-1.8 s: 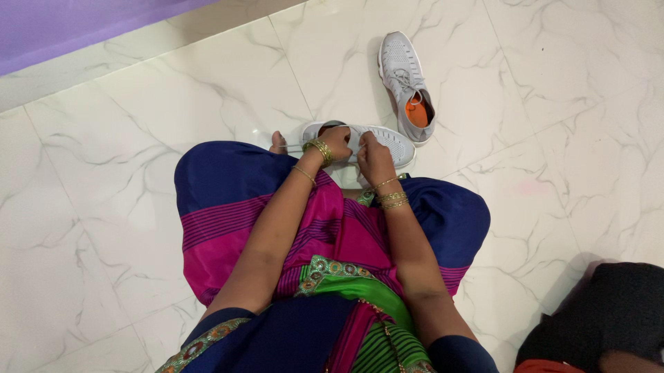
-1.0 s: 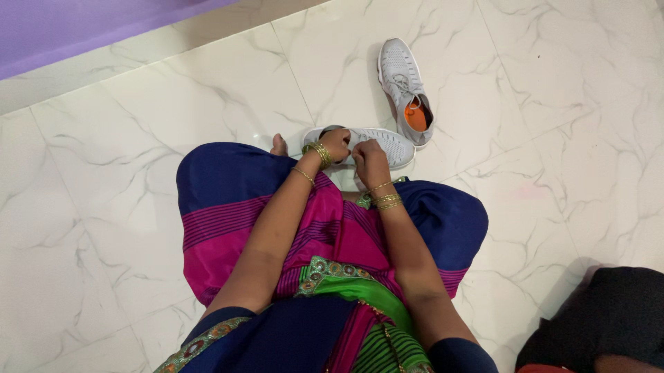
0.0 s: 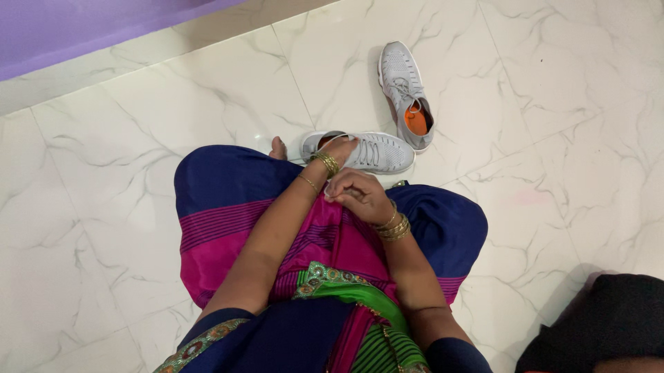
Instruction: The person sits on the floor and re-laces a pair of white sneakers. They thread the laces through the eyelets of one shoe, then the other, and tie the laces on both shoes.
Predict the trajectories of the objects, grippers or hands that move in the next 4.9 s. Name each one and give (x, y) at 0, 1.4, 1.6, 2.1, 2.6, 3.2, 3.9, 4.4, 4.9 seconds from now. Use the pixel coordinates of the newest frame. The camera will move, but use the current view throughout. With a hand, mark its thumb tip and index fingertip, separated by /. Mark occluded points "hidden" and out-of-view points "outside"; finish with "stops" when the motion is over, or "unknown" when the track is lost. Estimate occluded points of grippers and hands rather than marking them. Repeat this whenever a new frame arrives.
light grey sneaker: (360, 151) (364, 115) (361, 114) (361, 113) (358, 111) (353, 111) (341, 113) (333, 114) (333, 112)
light grey sneaker: (406, 94) (406, 94) (406, 94) (406, 94) (406, 94) (406, 94) (407, 95) (387, 127) (386, 125)
left hand: (357, 141)/(353, 151) (330, 113)/(360, 110) (333, 114)/(358, 109) (332, 113)/(357, 108) (326, 112)/(354, 107) (314, 113)/(350, 105) (305, 112)/(336, 100) (303, 112)/(337, 107) (302, 115)/(335, 108)
right hand: (337, 196)/(338, 195) (360, 150)/(392, 113) (359, 149)/(385, 116) (353, 150)/(375, 120) (351, 152)/(360, 132) (363, 147)/(378, 127) (392, 145)/(408, 131) (391, 141)/(393, 138) (395, 121)/(389, 128)

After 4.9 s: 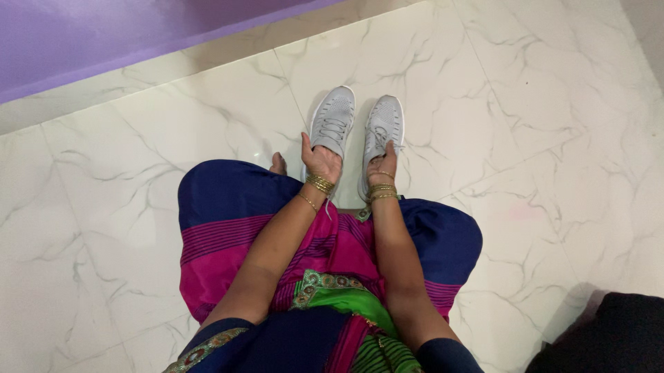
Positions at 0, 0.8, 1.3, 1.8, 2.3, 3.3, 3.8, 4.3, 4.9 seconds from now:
light grey sneaker: (382, 141) (387, 126) (384, 128) (373, 134) stops
left hand: (301, 132)/(333, 125) (303, 131)/(334, 128) (307, 132)/(338, 128) (344, 139)/(343, 142) (360, 154)/(359, 144) (354, 141)/(356, 145) (346, 132)/(351, 138) (323, 122)/(332, 125) (332, 127)/(330, 125)
right hand: (390, 138)/(385, 144) (386, 146)/(390, 133) (376, 148)/(382, 138) (402, 147)/(379, 132) (403, 147)/(377, 134) (405, 147)/(375, 137) (406, 150)/(375, 143) (403, 149)/(376, 143) (382, 155)/(379, 161)

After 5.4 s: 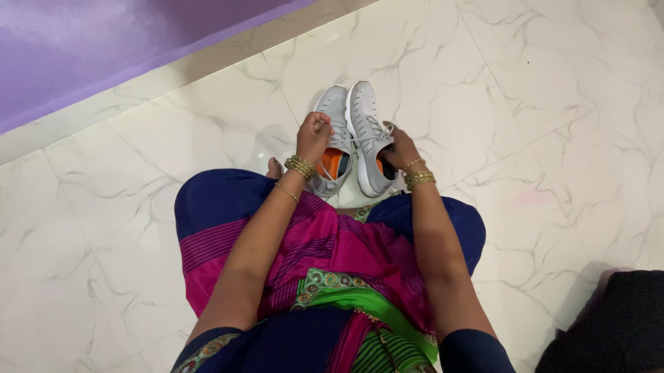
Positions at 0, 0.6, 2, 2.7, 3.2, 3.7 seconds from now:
light grey sneaker: (369, 135) (378, 148) stops
left hand: (328, 126)/(328, 122) (359, 149)/(361, 147) (363, 176)/(364, 164) (364, 166)/(366, 157) (368, 160)/(366, 157) (367, 148)/(362, 150)
right hand: (385, 151)/(386, 125) (402, 159)/(398, 161) (383, 162)/(378, 157) (369, 166)/(380, 153) (371, 169)/(382, 163) (419, 142)/(418, 143)

